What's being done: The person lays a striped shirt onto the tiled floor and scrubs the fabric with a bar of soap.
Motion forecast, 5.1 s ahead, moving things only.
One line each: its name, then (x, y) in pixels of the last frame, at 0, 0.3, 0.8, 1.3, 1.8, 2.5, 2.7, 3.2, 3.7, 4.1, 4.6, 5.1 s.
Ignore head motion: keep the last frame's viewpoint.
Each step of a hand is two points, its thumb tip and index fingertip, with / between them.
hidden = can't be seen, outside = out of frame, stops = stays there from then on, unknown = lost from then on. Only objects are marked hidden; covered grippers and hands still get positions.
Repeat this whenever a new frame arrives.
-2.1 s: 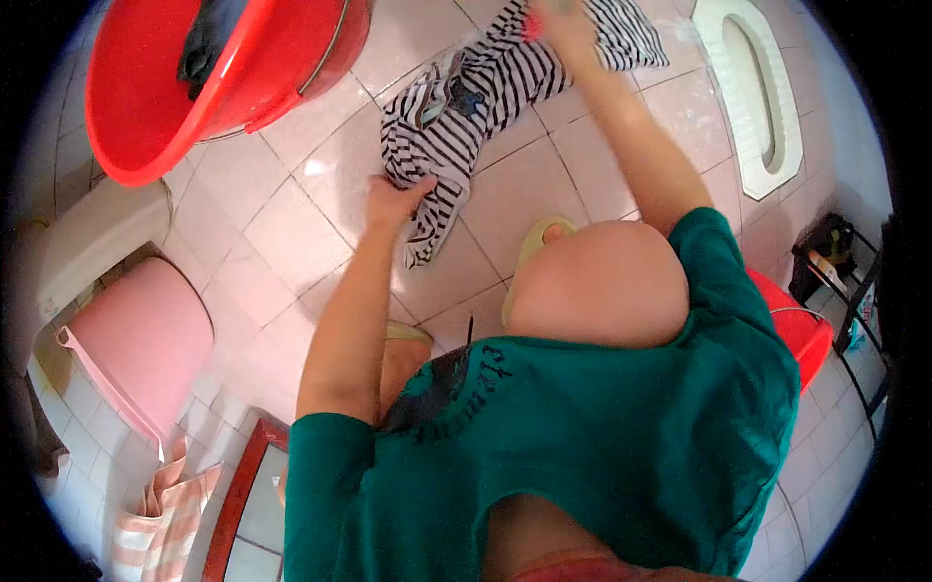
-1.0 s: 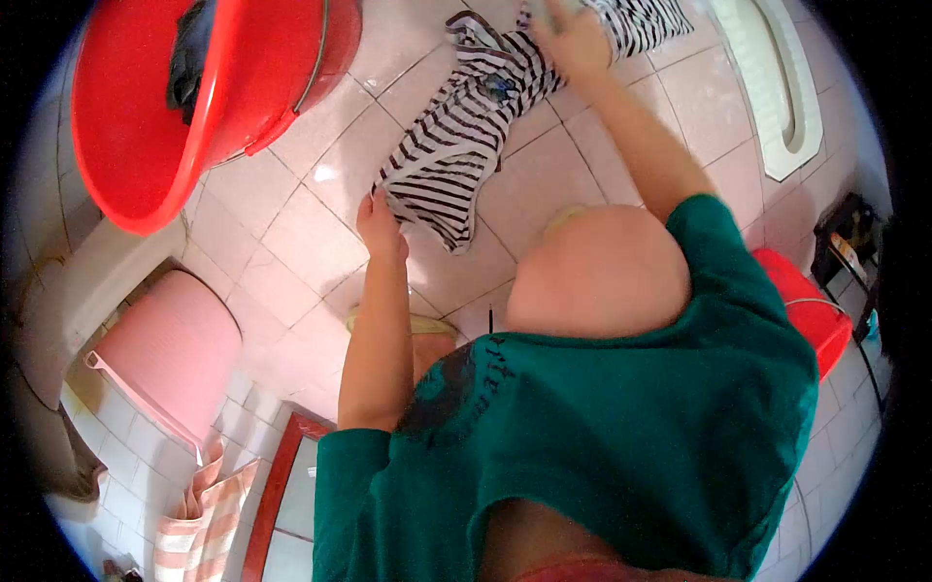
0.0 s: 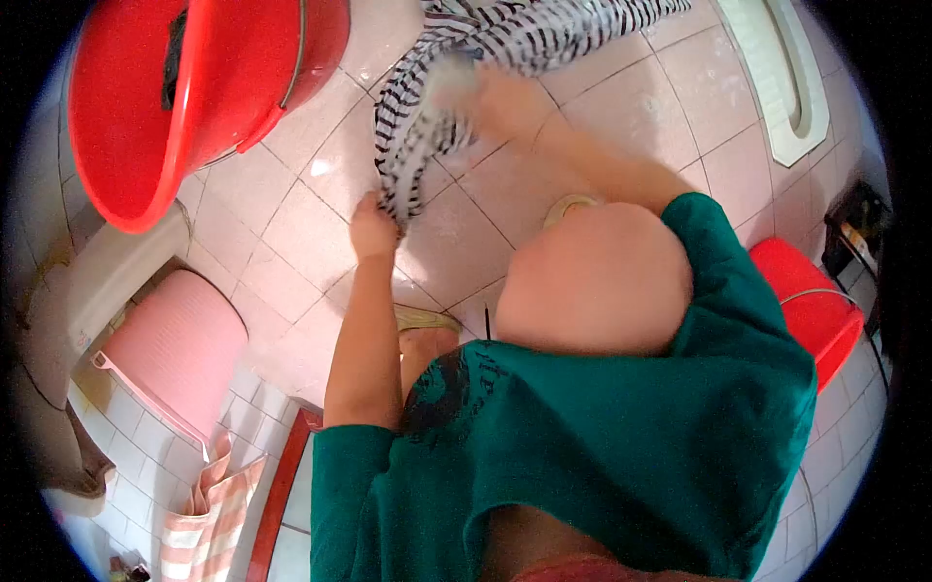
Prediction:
black-and-white striped shirt: (473, 51) (472, 56) (492, 72) (504, 81) (491, 97) (496, 117) (519, 92) (518, 95) (509, 98) (513, 102) (537, 75) (546, 61)
pale green scrub brush with red bristles: (451, 83) (514, 6) outside outside (695, 17) (501, 67) (582, 5) (587, 5) (548, 16) (541, 40) (467, 98) (481, 74)
left hand: (379, 209)/(379, 194) (380, 207)/(384, 198) (388, 235)/(387, 226) (388, 251)/(375, 243) (392, 221)/(397, 211) (412, 204)/(408, 196) (410, 199)/(403, 196) (409, 217)/(404, 205) (396, 213)/(394, 214) (394, 211)/(392, 219) (372, 254)/(369, 259) (452, 179)/(418, 159)
right hand: (479, 108)/(478, 81) (506, 49)/(510, 25) (554, 21)/outside (629, 9)/(655, 3) outside (508, 102)/(501, 78) (559, 26)/outside (561, 19)/outside (533, 32)/(539, 2) (529, 91)/(517, 60) (488, 138)/(462, 113) (492, 109)/(482, 65)

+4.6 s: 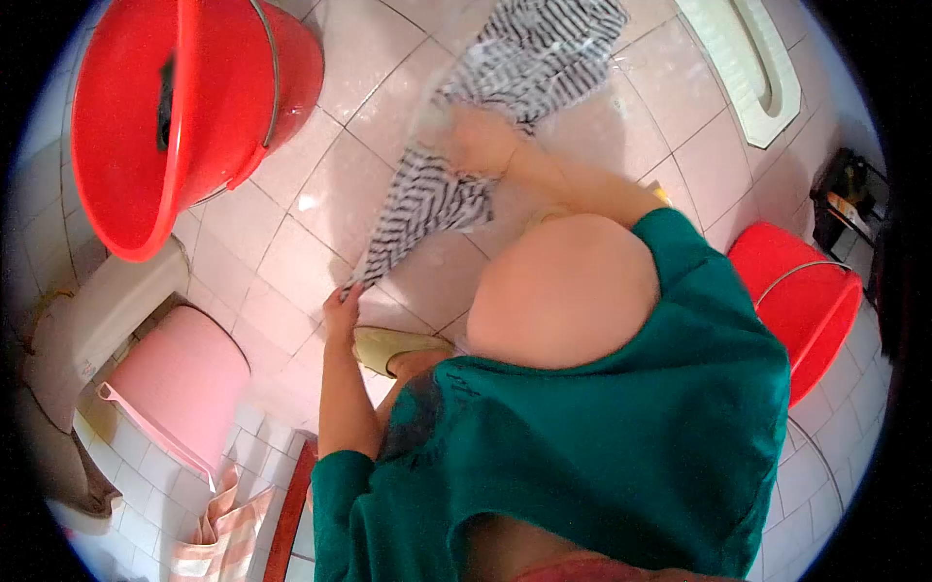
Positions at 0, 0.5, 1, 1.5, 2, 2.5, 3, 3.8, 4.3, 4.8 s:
black-and-white striped shirt: (502, 95) (508, 79) (471, 128) (472, 122) (472, 118) (479, 114) (482, 120) (485, 125) (490, 122) (498, 104)
pale green scrub brush with red bristles: (437, 124) (447, 99) (487, 42) outside outside (560, 16) (598, 12) (433, 199) (427, 205) (427, 137)
left hand: (361, 281)/(360, 287) (431, 203)/(398, 187) (398, 238)/(387, 230) (399, 239)/(389, 235) (393, 250)/(383, 245) (397, 245)/(389, 242) (394, 242)/(385, 244) (396, 248)/(381, 249) stops
right hand: (461, 160)/(433, 139) (460, 132)/(446, 91) (485, 83)/(480, 44) (505, 33)/(511, 9) (518, 26)/outside (537, 49)/(541, 15) (572, 33)/(584, 7) (462, 186)/(453, 158) (461, 193)/(442, 164) (456, 148)/(455, 127)

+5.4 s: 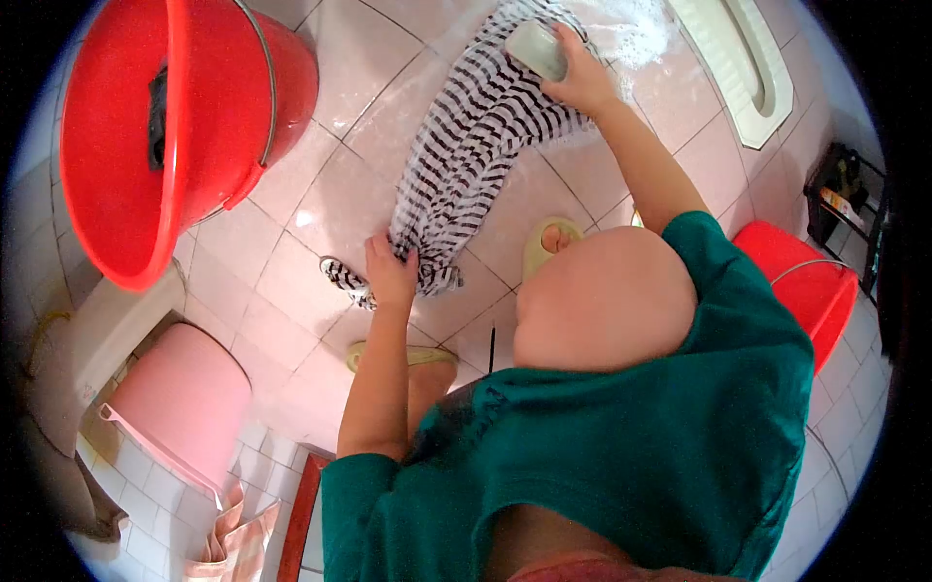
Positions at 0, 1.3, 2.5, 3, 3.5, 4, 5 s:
black-and-white striped shirt: (473, 138) (466, 144) (482, 117) (487, 121) (504, 109) (501, 95) (469, 127)
pale green scrub brush with red bristles: (536, 49) (464, 15) (408, 203) (417, 180) (448, 147) (474, 122) (515, 25)
left hand: (407, 252)/(389, 237) (384, 234)/(378, 238) (390, 247)/(382, 257) (414, 249)/(398, 245) (409, 263)/(402, 256) (405, 258)/(394, 251) (393, 264)/(380, 261)
right hand: (547, 74)/(558, 32) (457, 24)/(466, 10) (432, 159)/(434, 138) (439, 170)/(435, 145) (474, 155)/(477, 123) (492, 144)/(486, 113) (505, 67)/(513, 36)

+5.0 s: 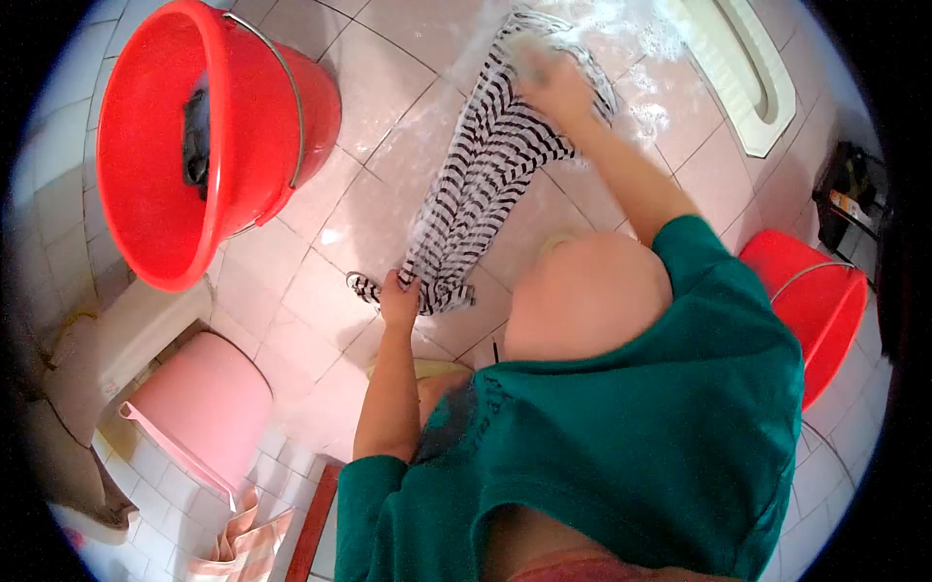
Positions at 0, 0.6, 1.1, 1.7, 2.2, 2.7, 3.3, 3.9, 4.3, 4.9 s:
black-and-white striped shirt: (488, 153) (506, 129) (490, 158) (438, 131) (492, 143) (476, 166) (482, 151) (463, 147) (479, 127) (489, 139)
pale green scrub brush with red bristles: (527, 55) (447, 159) (525, 38) (477, 128) (435, 215) (460, 102) (482, 78) (530, 20) (498, 39) (460, 65)
left hand: (417, 280)/(405, 277) (423, 275)/(411, 272) (416, 281)/(412, 273) (403, 287)/(399, 277) (447, 263)/(421, 238) (433, 272)/(420, 268) (401, 255)/(386, 269) (438, 276)/(423, 251) (441, 254)/(434, 239) (427, 259)/(428, 265)
right hand: (519, 96)/(526, 65) (461, 157)/(462, 128) (526, 49)/(552, 31) outside (460, 227)/(444, 197) (469, 138)/(476, 113) (475, 102)/(488, 61) (502, 21)/outside outside (448, 76)/(450, 56)

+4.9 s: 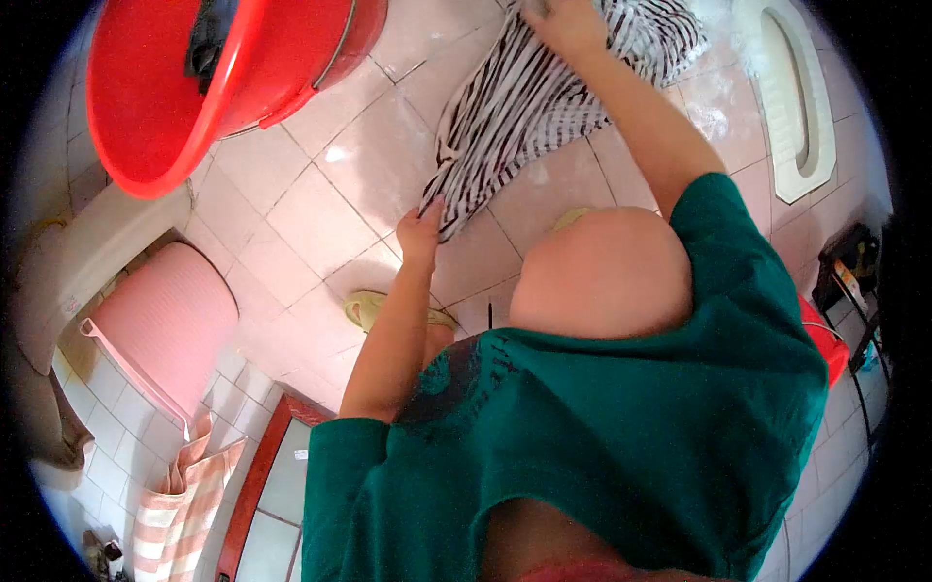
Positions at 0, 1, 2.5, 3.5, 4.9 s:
pale green scrub brush with red bristles: (534, 7) (525, 14) (527, 9) (520, 17) (446, 219)
left hand: (439, 199)/(436, 205) (433, 210)/(433, 214) (422, 227)/(424, 242) (422, 235)/(421, 254) (430, 235)/(428, 251)
right hand: (518, 14)/outside (514, 32)/(514, 8) (517, 42)/(502, 13) (524, 63)/(507, 37) (466, 218)/(436, 193)

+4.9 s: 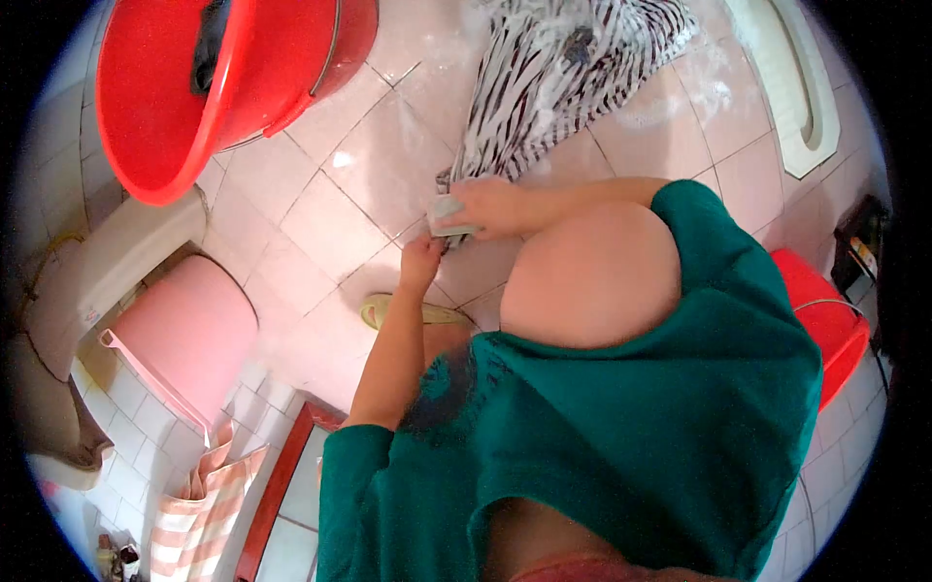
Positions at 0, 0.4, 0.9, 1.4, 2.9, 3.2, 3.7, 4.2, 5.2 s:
black-and-white striped shirt: (546, 80) (553, 64) (541, 92) (546, 88) (545, 98) (564, 79) (542, 95) (552, 93) (541, 126)
pale green scrub brush with red bristles: (451, 215) (477, 65) (579, 1) (585, 8) outside (473, 127) (459, 142) (464, 90) (589, 7)
left hand: (439, 235)/(439, 250) (437, 231)/(433, 246) (419, 241)/(412, 232) (467, 174)/(452, 171) (455, 199)/(422, 181) (475, 169)/(459, 182) (451, 200)/(438, 212) (446, 206)/(434, 217) (452, 216)/(443, 209)
right hand: (471, 214)/(441, 191) (485, 114)/(470, 84) (573, 5)/outside (579, 19)/outside (571, 4)/outside (495, 118)/(470, 80) (485, 147)/(463, 119) (492, 129)/(466, 98) (583, 33)/(592, 0)

